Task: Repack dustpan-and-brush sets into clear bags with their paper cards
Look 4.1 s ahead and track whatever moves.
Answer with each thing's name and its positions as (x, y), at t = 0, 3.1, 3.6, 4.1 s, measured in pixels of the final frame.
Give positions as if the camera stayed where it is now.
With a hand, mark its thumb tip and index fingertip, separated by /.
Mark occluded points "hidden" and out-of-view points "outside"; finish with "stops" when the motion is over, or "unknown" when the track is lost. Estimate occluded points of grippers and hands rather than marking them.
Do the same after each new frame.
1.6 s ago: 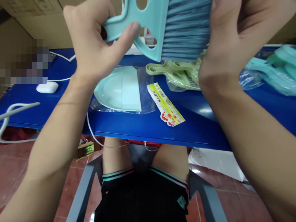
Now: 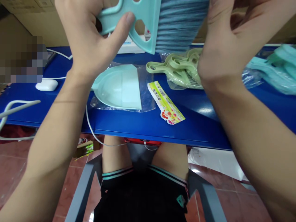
turquoise hand brush with blue bristles: (156, 21) (162, 25) (157, 21) (162, 23)
right hand: outside/(208, 23) outside/(223, 26) outside/(202, 26) (203, 7)/(218, 25)

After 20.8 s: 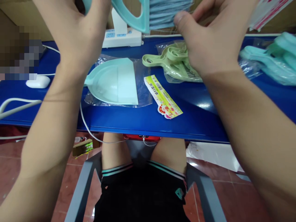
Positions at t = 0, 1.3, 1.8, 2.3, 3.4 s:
turquoise hand brush with blue bristles: (146, 11) (147, 9) (146, 21) outside outside
right hand: (172, 22)/(196, 25) (183, 11)/(208, 8) (160, 29)/(162, 20) (178, 5)/outside outside

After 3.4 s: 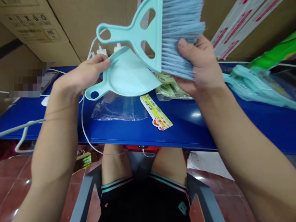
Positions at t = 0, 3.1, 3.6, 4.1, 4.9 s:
turquoise hand brush with blue bristles: (159, 34) (128, 42) (123, 38) (127, 60) (133, 72)
turquoise dustpan: hidden (130, 53) (124, 48) (128, 64) (134, 75)
yellow printed paper card: (156, 113) (156, 113) (170, 137) (160, 108) (146, 69)
right hand: (173, 42)/(173, 31) (128, 184)/(126, 177) (183, 150)/(175, 146) unknown

